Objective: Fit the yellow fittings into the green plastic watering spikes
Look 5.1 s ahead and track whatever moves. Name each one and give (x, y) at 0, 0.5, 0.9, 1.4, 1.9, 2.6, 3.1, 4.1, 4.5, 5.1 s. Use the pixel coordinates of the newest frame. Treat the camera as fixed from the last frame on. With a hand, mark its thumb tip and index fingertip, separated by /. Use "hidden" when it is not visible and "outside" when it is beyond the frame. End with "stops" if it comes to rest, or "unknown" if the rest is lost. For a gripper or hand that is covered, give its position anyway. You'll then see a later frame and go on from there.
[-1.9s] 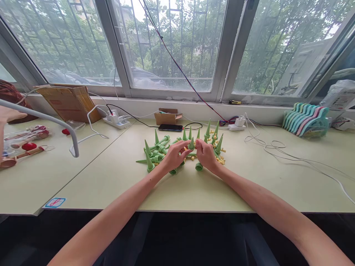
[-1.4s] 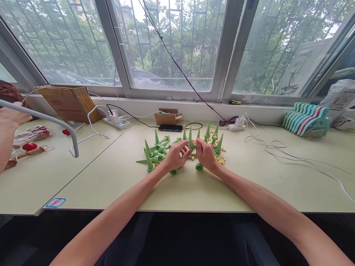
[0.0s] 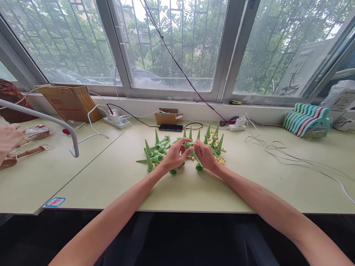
green plastic watering spike: (193, 152) (193, 152) (192, 151) (191, 150) (192, 145) (188, 146) (190, 147) (191, 143) stops
left hand: (193, 149)/(192, 143) (193, 149)/(192, 143) (193, 149)/(192, 142) (193, 147)/(192, 139) (187, 141)/(187, 159) (184, 139)/(190, 162) (188, 142)/(193, 162) (195, 153)/(195, 151) (195, 154)/(193, 151) (196, 153)/(189, 153)

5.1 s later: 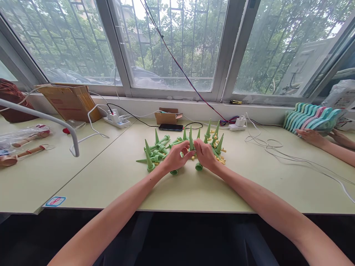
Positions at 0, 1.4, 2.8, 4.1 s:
green plastic watering spike: (191, 143) (184, 137) (189, 152) (190, 153)
small yellow fitting: hidden (192, 140) (195, 146) (194, 147)
left hand: (196, 153)/(189, 152) (191, 144)/(186, 145) (196, 151)/(195, 150) (197, 153)/(194, 148)
right hand: (195, 143)/(199, 150) (186, 150)/(188, 138) (191, 151)/(191, 145) (192, 155)/(192, 149)

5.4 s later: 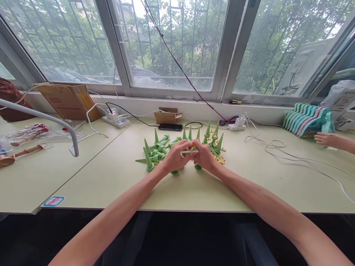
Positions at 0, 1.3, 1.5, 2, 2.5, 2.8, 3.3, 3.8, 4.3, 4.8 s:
green plastic watering spike: (189, 152) (189, 150) (189, 148) (189, 147) (182, 141) (184, 142) stops
left hand: (196, 153)/(193, 151) (195, 150)/(193, 149) (194, 149)/(192, 149) (193, 145)/(191, 149) (189, 142)/(186, 145) (191, 143)/(187, 146) (180, 136)/(186, 144) (182, 136)/(185, 146) (183, 136)/(185, 145) (185, 137)/(188, 143)
right hand: (191, 154)/(192, 151) (189, 152)/(188, 146) (189, 151)/(189, 141) (188, 148)/(189, 137) (187, 147)/(187, 141) (189, 144)/(190, 146) (191, 143)/(192, 147) stops

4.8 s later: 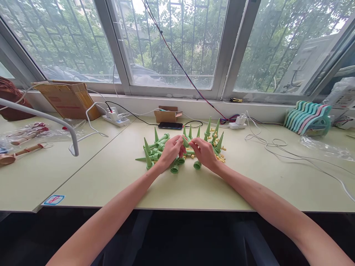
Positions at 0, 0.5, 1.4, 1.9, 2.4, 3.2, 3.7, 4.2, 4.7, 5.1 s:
left hand: (185, 136)/(188, 142) (187, 137)/(187, 143) (187, 139)/(190, 146) (188, 141)/(192, 142) (190, 143)/(191, 142) (187, 142)/(183, 150) stops

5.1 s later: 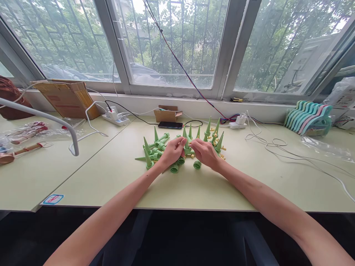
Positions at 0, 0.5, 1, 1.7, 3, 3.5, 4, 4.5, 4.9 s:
left hand: (187, 140)/(185, 148) (187, 140)/(184, 149) (187, 141)/(183, 149) (189, 143)/(183, 148) (188, 140)/(180, 150) stops
right hand: (192, 146)/(192, 151) (191, 145)/(194, 151) (191, 144)/(196, 151) (192, 143)/(198, 150) (183, 153)/(192, 150) stops

